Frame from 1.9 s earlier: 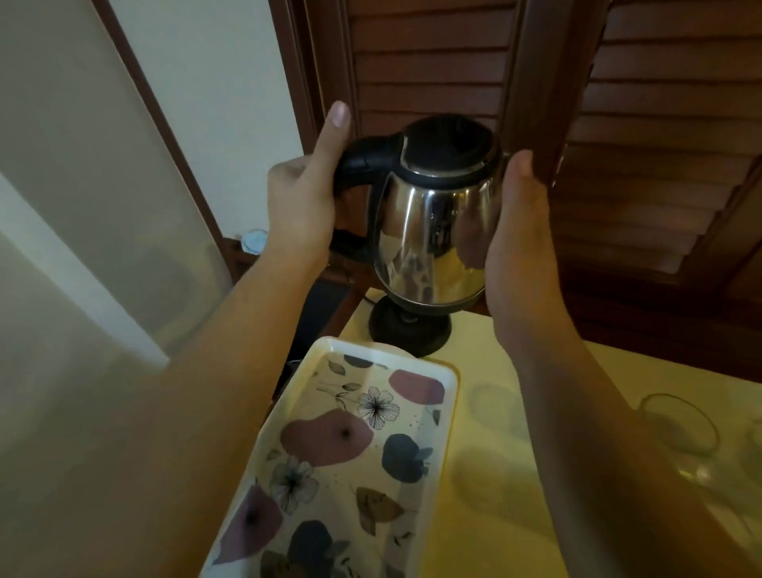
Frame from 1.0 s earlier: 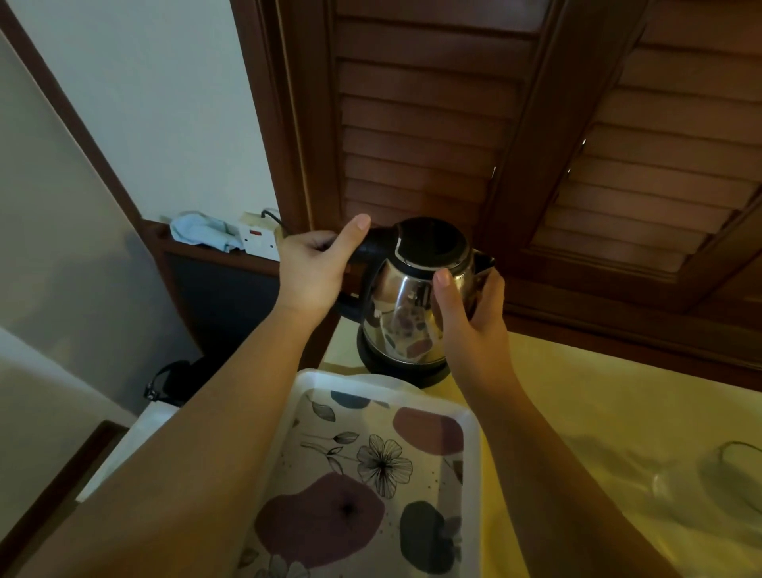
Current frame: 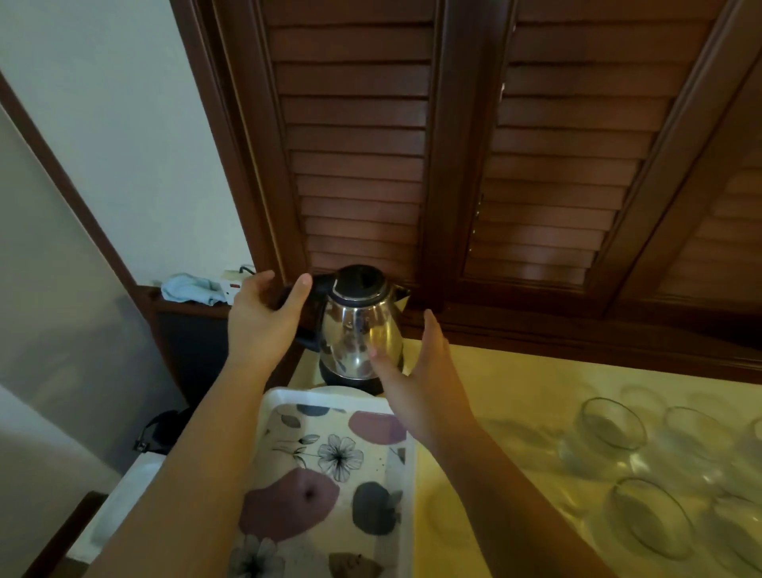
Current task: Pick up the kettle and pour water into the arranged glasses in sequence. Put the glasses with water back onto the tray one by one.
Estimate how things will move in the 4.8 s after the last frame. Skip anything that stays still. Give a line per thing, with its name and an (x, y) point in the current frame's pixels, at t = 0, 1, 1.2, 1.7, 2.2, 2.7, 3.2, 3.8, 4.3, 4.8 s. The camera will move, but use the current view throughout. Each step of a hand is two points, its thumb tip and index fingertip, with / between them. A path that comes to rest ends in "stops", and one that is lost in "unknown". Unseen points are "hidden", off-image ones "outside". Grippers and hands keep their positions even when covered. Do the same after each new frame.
clear drinking glass: (635, 530) (635, 530) (635, 530) (636, 527) (629, 521) (616, 538) (474, 481) (297, 405) stops
clear drinking glass: (736, 539) (736, 539) (736, 539) (722, 541) (720, 533) (726, 541) (583, 472) (408, 411) (377, 409) (376, 410)
left hand: (307, 274)/(278, 272) outside/(647, 484) outside/(594, 487) (713, 567)/(633, 486) (694, 549)/(635, 485) (684, 561)/(630, 502) (528, 498)/(490, 436) (338, 416)/(308, 370) (326, 414)/(302, 381) (328, 412)/(304, 382)
right hand: (368, 341)/(429, 302) outside outside (692, 549)/(741, 504) (678, 546)/(728, 507) (686, 562)/(717, 509) (547, 495)/(580, 443) (368, 437)/(400, 383) (342, 422)/(369, 382) (338, 420)/(372, 380)

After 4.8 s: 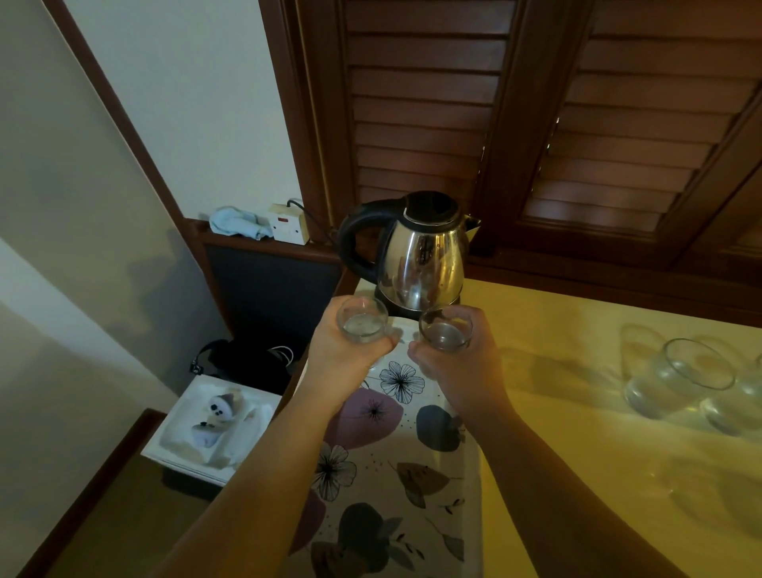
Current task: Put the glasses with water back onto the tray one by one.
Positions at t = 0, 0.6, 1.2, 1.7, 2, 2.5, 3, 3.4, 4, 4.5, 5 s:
clear drinking glass: (677, 379) (677, 379) (677, 379) (677, 379) (679, 373) (683, 379) (709, 369) (635, 380) (404, 405) (361, 394) (353, 385)
clear drinking glass: (738, 402) (738, 402) (738, 402) (738, 402) (757, 388) (754, 386) outside (713, 378) (522, 409) (455, 404) (440, 397)
left hand: (396, 338)/(372, 308) (397, 349)/(344, 295) (661, 406)/(603, 320) (749, 409)/(656, 334) (744, 401)/(671, 332) (742, 392)/(692, 347) outside/(724, 329) (706, 400)/(656, 333) (459, 417)/(413, 364) (406, 405)/(370, 359) (393, 393)/(356, 349)
right hand: (407, 345)/(441, 310) (418, 357)/(470, 305) (718, 421)/(759, 418) (749, 416)/outside (732, 397)/outside (737, 390)/outside (754, 382)/outside (691, 392)/outside (486, 441)/(534, 368) (416, 424)/(458, 362) (399, 413)/(443, 358)

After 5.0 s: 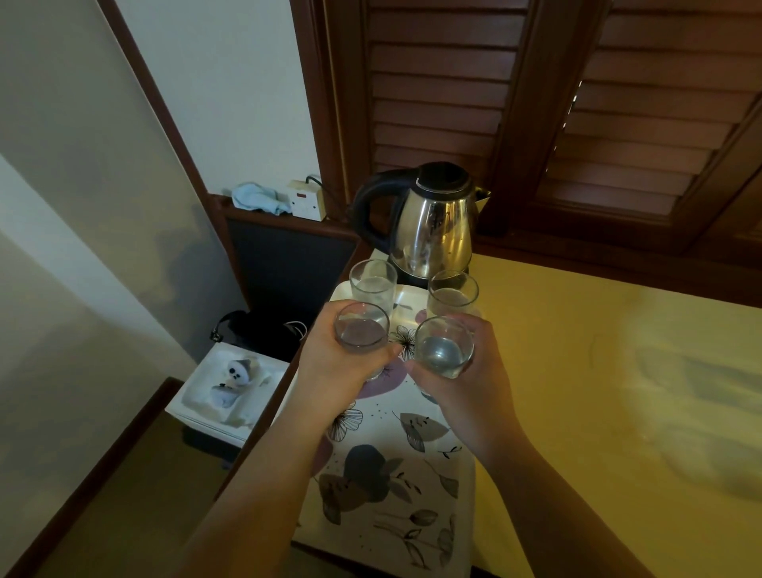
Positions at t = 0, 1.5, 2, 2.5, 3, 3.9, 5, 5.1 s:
clear drinking glass: outside outside outside outside outside outside (435, 432) (403, 427)
clear drinking glass: outside outside outside outside outside outside (598, 454) (557, 451)
left hand: (399, 347)/(366, 306) outside/(706, 283) outside outside outside outside (525, 472)/(459, 398) (481, 463)/(422, 392)
right hand: (404, 362)/(447, 315) outside outside outside outside outside (539, 472)/(563, 408) (502, 470)/(531, 404)

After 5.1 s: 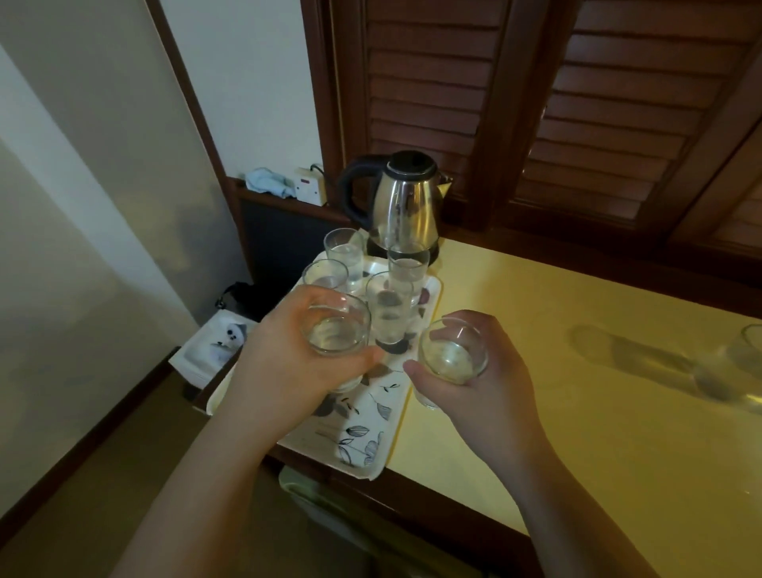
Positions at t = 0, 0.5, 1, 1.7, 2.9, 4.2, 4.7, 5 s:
clear drinking glass: (337, 337) (300, 329) (300, 329) (304, 325) hidden hidden hidden (301, 328)
clear drinking glass: (449, 360) (388, 345) (380, 345) stops
clear drinking glass: (738, 367) (738, 367) (738, 367) (738, 367) (738, 367) (753, 359) (747, 354) (704, 351)
left hand: (381, 354)/(347, 303) (330, 339)/(300, 302) (328, 339)/(303, 307) (335, 335)/(303, 294) outside outside outside outside/(730, 315)
right hand: (406, 372)/(439, 329) (346, 359)/(382, 320) (341, 355)/(376, 319) (340, 355)/(391, 319) outside outside outside outside

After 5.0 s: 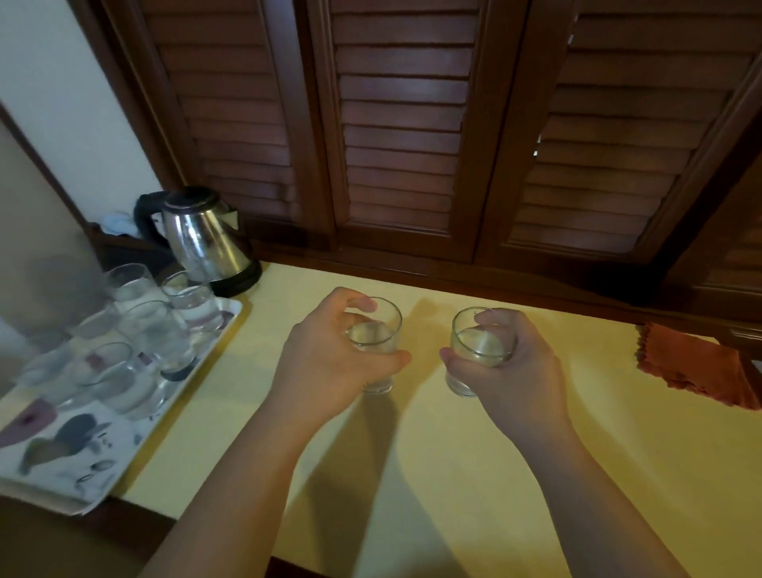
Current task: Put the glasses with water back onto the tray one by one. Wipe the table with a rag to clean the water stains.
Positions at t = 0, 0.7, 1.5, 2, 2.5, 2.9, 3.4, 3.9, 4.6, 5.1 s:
clear drinking glass: (374, 342) (59, 410) outside (12, 417) (17, 416) (10, 420) stops
clear drinking glass: (479, 349) (206, 397) (59, 433) (69, 432) stops
red rag: (698, 365) (698, 365) (698, 365) (698, 365) (698, 365) (698, 365) (698, 365) (704, 364) (486, 320) (299, 347)
left hand: (417, 354)/(376, 308) (97, 428)/(48, 367) outside (19, 421)/outside (20, 423)/outside outside (290, 388)/(266, 293) (495, 360)/(473, 326) (350, 427)/(341, 397) (254, 462)/(236, 409)
right hand: (440, 353)/(477, 325) (157, 429)/(196, 375) (1, 470)/(53, 412) (14, 466)/(61, 412) (2, 471)/(84, 400) (22, 399)/(109, 368) (378, 350)/(392, 332) (652, 358)/(664, 348) (464, 317)/(464, 294) (272, 353)/(265, 333)

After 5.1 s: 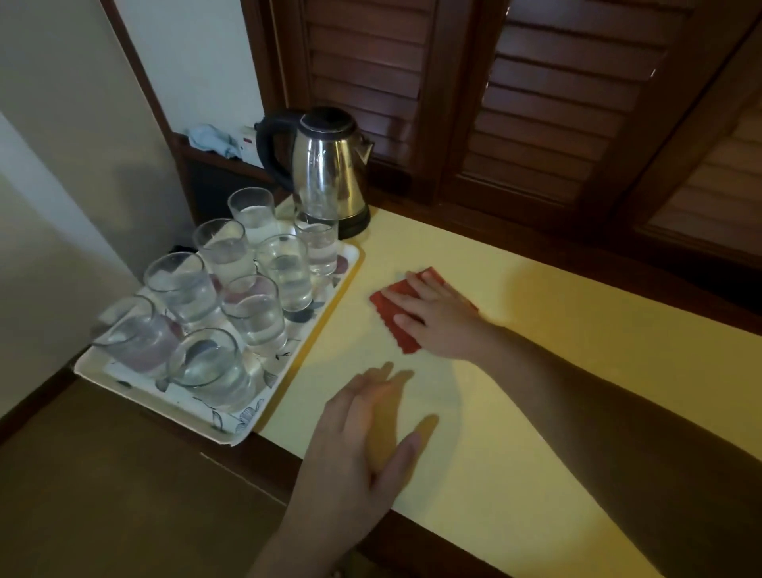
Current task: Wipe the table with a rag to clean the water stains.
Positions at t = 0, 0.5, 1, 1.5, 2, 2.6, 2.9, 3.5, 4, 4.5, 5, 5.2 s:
red rag: (420, 309) (448, 310) (504, 322) (508, 361) (618, 361) (693, 392) (721, 416) (631, 438) outside outside outside outside
left hand: (421, 434)/(398, 374) (418, 411)/(387, 358) (420, 403)/(391, 354) (432, 361)/(433, 355) (439, 374)/(430, 364) (463, 379)/(444, 372) (456, 378)/(442, 368) (484, 401)/(463, 368) (582, 463)/(535, 421) (660, 502)/(598, 448) (657, 507)/(598, 456) (647, 500)/(592, 454)
right hand: (395, 310)/(383, 287) (438, 317)/(431, 289) (475, 320)/(489, 292) (478, 369)/(462, 342) (568, 359)/(588, 333) (658, 374)/(666, 360) (670, 382)/(724, 385) (584, 426)/(570, 386) (718, 458)/(720, 423) (726, 512)/(689, 459) (717, 522)/(703, 466) outside/(751, 540)

